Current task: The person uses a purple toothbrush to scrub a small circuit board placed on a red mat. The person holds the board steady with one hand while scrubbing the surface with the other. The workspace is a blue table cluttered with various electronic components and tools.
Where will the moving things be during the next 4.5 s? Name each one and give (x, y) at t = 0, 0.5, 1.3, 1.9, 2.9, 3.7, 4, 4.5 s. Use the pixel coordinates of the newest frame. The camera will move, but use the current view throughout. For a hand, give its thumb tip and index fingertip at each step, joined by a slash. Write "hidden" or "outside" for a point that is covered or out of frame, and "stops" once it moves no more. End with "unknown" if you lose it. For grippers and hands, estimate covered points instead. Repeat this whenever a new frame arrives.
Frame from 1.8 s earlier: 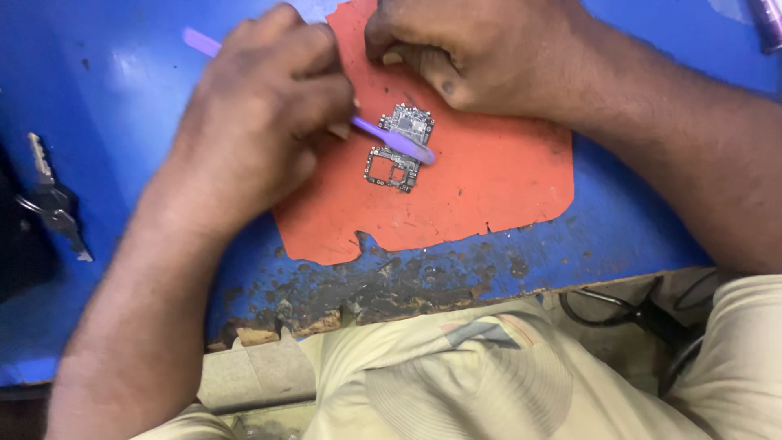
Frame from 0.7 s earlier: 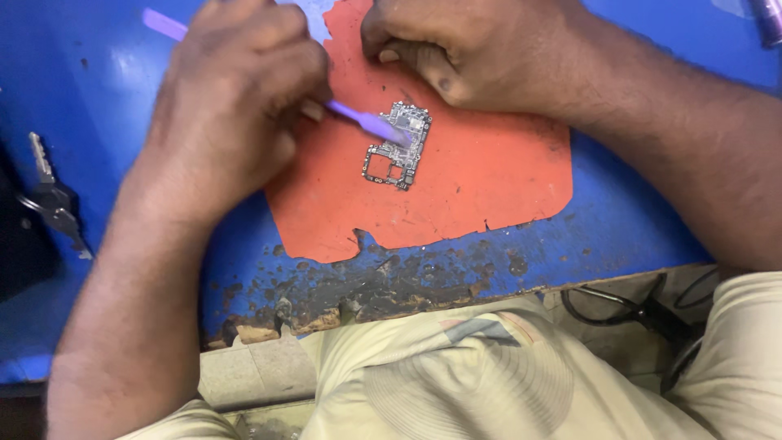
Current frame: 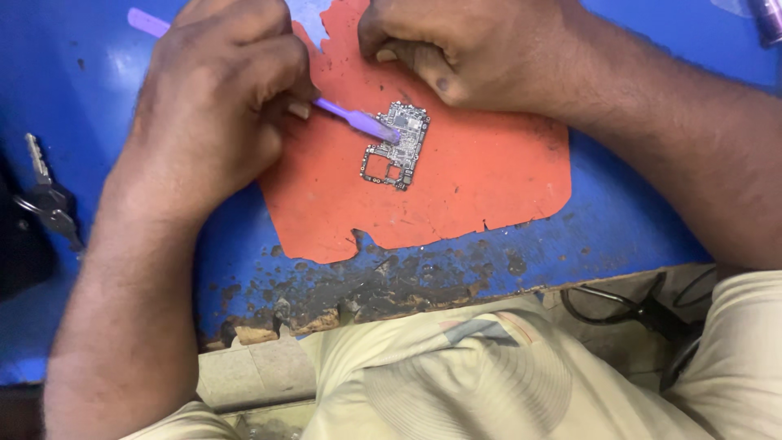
purple toothbrush: (330, 106) (361, 138) (346, 125) (353, 130) (340, 102) (364, 110) (358, 104) (343, 94)
left hand: (299, 112)/(297, 106) (307, 130)/(312, 128) (304, 128)/(310, 124) (311, 124)/(310, 120) (300, 108)/(304, 108) (318, 107)/(314, 108) (310, 105)/(314, 104) (312, 103)/(309, 101)

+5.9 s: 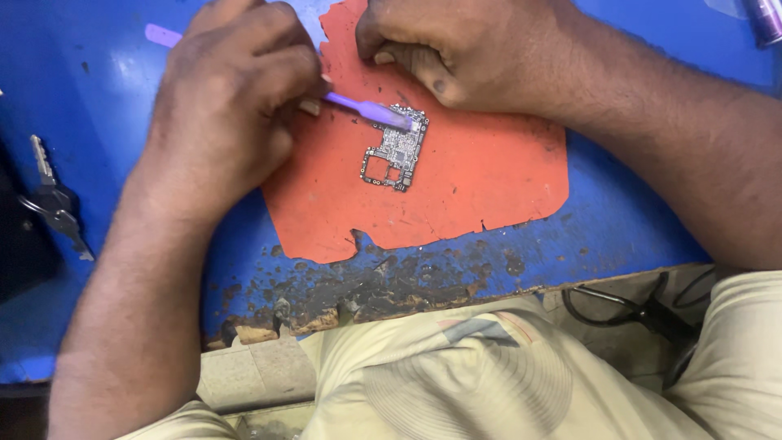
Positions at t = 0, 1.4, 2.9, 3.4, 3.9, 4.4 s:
purple toothbrush: (342, 101) (343, 101) (370, 116) (358, 104) (371, 125) (353, 118)
left hand: (302, 108)/(306, 106) (306, 114)/(312, 111) (327, 124)/(338, 119) (323, 113)/(326, 110) (318, 133)/(333, 123) (309, 126)/(323, 119)

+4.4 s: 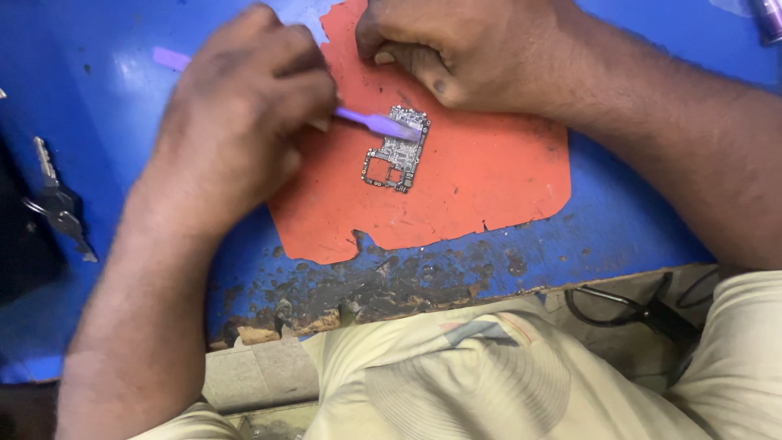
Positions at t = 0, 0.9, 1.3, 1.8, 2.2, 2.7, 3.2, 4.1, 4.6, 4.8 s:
purple toothbrush: (349, 115) (350, 121) (342, 115) (372, 140) (364, 131) (355, 123) (371, 138) (348, 130) (353, 139) (352, 135)
left hand: (305, 123)/(319, 116) (303, 130)/(321, 121) (305, 128)/(315, 117) (318, 138)/(337, 128) (313, 137)/(327, 129) (308, 131)/(323, 121) (320, 138)/(336, 130) (301, 138)/(314, 126) (310, 141)/(324, 131) (302, 140)/(320, 126)

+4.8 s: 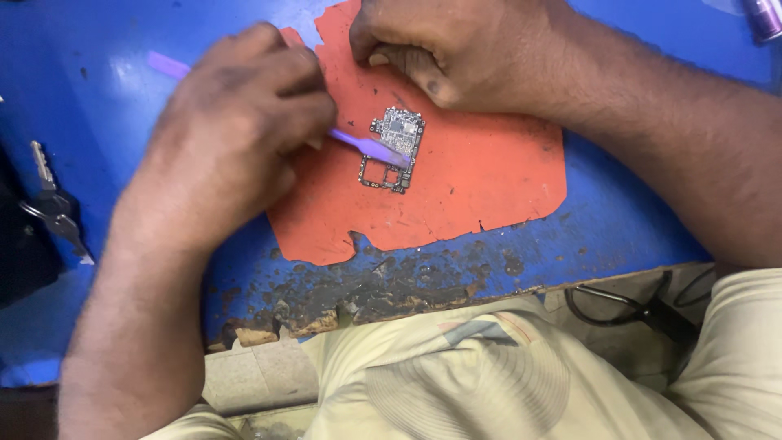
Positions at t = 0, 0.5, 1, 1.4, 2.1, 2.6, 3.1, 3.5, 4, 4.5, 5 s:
purple toothbrush: (343, 138) (348, 149) (335, 146) (346, 150) (346, 144) (351, 146) (334, 129) (341, 133) (359, 141) (352, 122) (367, 132)
left hand: (294, 143)/(311, 129) (292, 156)/(311, 145) (284, 158)/(303, 141) (297, 154)/(311, 142) (302, 146)/(314, 137) (301, 151)/(315, 138) (296, 140)/(307, 125) (299, 140)/(311, 130) (310, 141)/(322, 131) (311, 130)/(317, 124) (321, 132)/(326, 126)

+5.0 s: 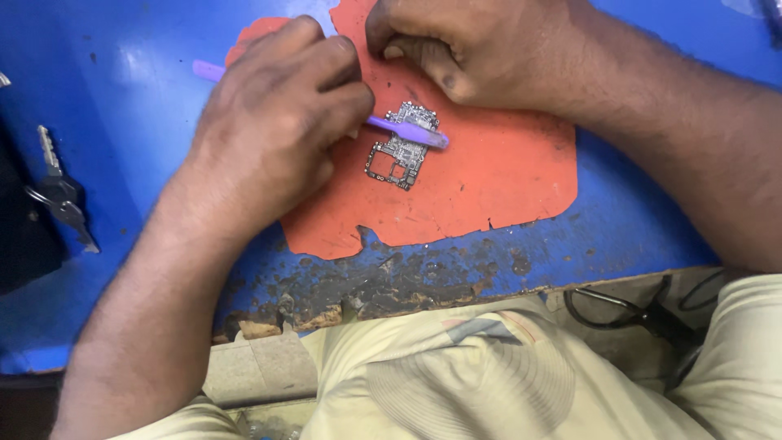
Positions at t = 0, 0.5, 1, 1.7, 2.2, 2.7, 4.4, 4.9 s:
purple toothbrush: (380, 122) (369, 100) (387, 119) (374, 110) (375, 107) (372, 120) (438, 37) (440, 61)
left hand: (333, 121)/(339, 114) (325, 112)/(335, 102) (336, 124)/(346, 113) (326, 121)/(340, 110) (328, 121)/(336, 112) (331, 127)/(341, 114) (377, 176)/(387, 75) (362, 184)/(387, 96)
right hand: (402, 47)/(388, 42) (396, 52)/(388, 46) (399, 49)/(388, 42) (396, 49)/(386, 44) (397, 50)/(392, 42) (401, 47)/(390, 42) (451, 37)/(440, 42) (470, 34)/(444, 40)

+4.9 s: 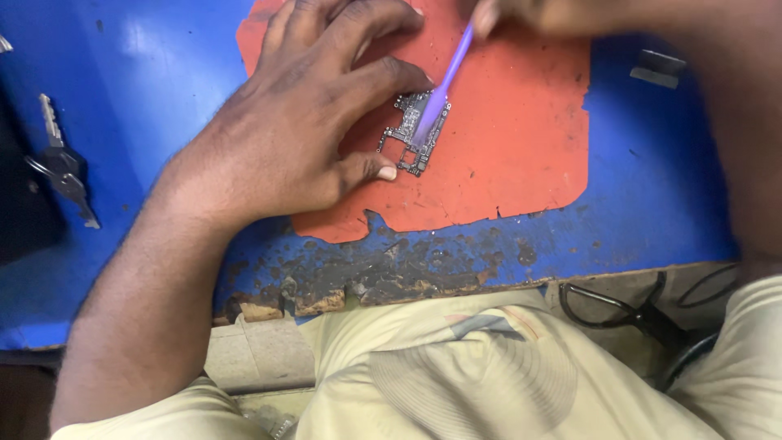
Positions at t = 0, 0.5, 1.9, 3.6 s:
purple toothbrush: (459, 54) (443, 69) (469, 41) (426, 70)
right hand: (493, 27)/(466, 31) (482, 40)/(464, 32) (502, 27)/(464, 27) (479, 21)/(459, 23)

